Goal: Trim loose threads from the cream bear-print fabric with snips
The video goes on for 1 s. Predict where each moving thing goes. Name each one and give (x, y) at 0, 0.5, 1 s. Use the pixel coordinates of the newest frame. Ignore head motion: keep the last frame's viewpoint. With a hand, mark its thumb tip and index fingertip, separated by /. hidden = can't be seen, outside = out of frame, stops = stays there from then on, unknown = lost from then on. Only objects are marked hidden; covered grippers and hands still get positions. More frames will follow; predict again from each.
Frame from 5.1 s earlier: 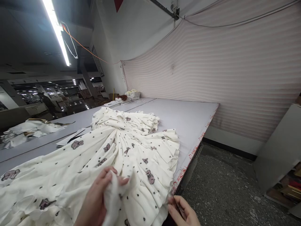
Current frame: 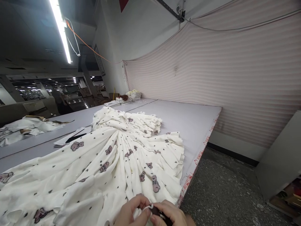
cream bear-print fabric: (113, 168) (118, 164) (122, 159)

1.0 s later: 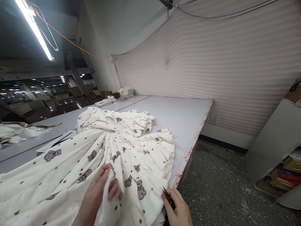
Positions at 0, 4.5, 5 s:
dark thread snips: (169, 198) (170, 178) (168, 194)
left hand: (117, 177)/(119, 178) (142, 192)/(141, 186) (144, 193)/(147, 194)
right hand: (163, 193)/(163, 196) (162, 175)/(162, 177) (160, 195)/(157, 187)

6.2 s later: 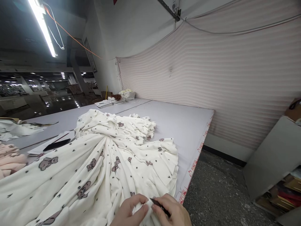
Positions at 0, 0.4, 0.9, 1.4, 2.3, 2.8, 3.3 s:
cream bear-print fabric: (101, 173) (101, 173) (100, 177) (91, 185) (105, 176) (111, 173) (115, 161)
dark thread snips: (160, 207) (160, 206) (160, 197) (162, 173) (155, 168) (185, 181) (180, 192)
left hand: (146, 203)/(146, 203) (145, 199)/(148, 198) (124, 182)/(127, 182) (97, 218)/(104, 197) unknown
right hand: (154, 205)/(151, 202) (155, 208)/(151, 197) (154, 196)/(156, 200) (154, 169)/(156, 169) (148, 166)/(146, 164) (179, 177)/(176, 179) (175, 187)/(173, 179)

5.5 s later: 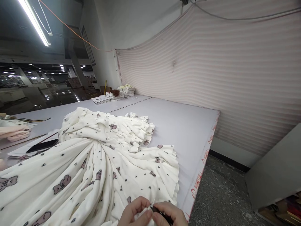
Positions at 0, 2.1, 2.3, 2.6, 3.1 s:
dark thread snips: hidden (165, 218) (167, 218) (166, 210) (163, 197)

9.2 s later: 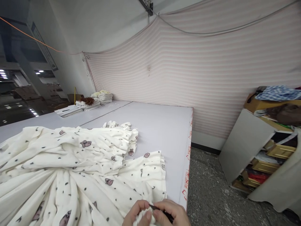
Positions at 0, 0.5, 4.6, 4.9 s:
cream bear-print fabric: hidden (81, 179) hidden outside
dark thread snips: (164, 175) (164, 158) outside hidden

